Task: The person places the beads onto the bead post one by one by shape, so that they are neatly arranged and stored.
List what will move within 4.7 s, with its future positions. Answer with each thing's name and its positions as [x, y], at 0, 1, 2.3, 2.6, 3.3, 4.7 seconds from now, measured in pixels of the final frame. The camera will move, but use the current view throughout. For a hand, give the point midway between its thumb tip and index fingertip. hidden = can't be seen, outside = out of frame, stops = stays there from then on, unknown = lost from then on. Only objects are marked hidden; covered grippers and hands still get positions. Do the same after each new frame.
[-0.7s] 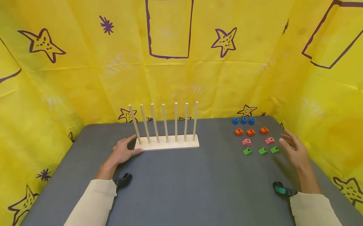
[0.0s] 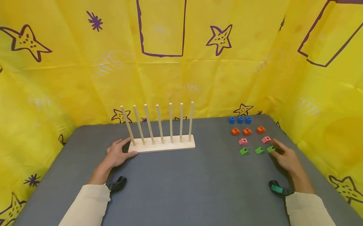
green bead: [271, 149] [266, 139] [205, 111] [184, 108] [146, 102] [120, 104]
right hand: [271, 145] [267, 138] [204, 110] [183, 107] [143, 100] [114, 102]

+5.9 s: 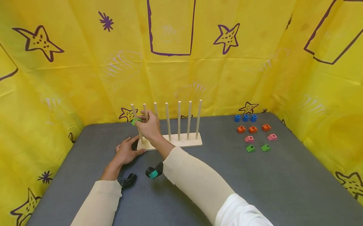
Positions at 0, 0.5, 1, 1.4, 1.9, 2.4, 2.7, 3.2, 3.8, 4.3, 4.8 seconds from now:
green bead: [135, 121] [138, 128] [139, 135] [141, 140] stops
right hand: [134, 116] [136, 124] [138, 131] [140, 135] [140, 136] [143, 135] [144, 133] [159, 128] [202, 123] [236, 121] [261, 126]

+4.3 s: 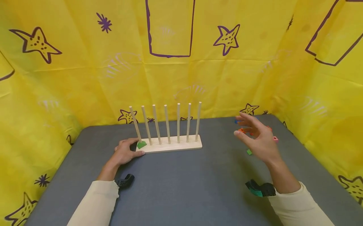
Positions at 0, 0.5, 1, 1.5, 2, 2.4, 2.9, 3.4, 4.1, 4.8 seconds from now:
green bead: [266, 150] [266, 150] [266, 150] [266, 150] [266, 150] [265, 152] [269, 145] [265, 137] [247, 124] [219, 116]
right hand: [236, 124] [262, 128] [270, 137] [270, 146] [267, 149] [266, 152] [270, 144] [266, 136] [247, 122] [219, 113]

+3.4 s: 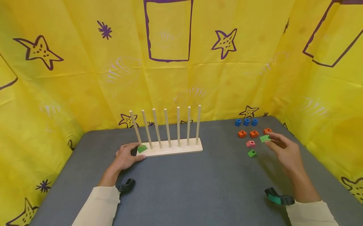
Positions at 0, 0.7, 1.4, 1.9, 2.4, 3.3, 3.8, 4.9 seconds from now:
green bead: [265, 139] [246, 125] [218, 118] [194, 110] [159, 102] [130, 103] [127, 107] [131, 117]
right hand: [266, 137] [246, 124] [218, 115] [192, 108] [157, 100] [127, 100] [121, 105] [129, 112]

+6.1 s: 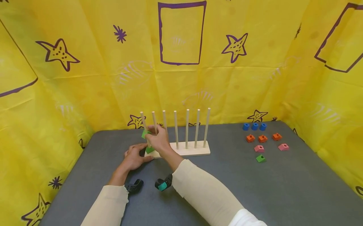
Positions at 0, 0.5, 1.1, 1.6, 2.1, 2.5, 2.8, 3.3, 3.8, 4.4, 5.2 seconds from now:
green bead: [145, 134] [147, 141] [148, 145] stops
right hand: [142, 131] [145, 137] [146, 142] [146, 142] [148, 142] [152, 138] [154, 135] [167, 130] [196, 127] [242, 130] [266, 145]

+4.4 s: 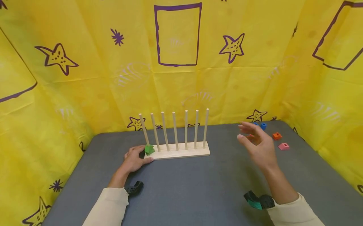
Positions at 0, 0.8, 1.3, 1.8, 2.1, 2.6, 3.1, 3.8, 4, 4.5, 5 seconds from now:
green bead: [260, 158] [260, 158] [260, 158] [260, 158] [260, 158] [259, 153] [251, 143] [224, 124] [215, 118] [187, 108] [163, 104]
right hand: [240, 130] [265, 145] [262, 152] [261, 157] [261, 158] [259, 153] [253, 142] [225, 123] [215, 118] [186, 108] [160, 104]

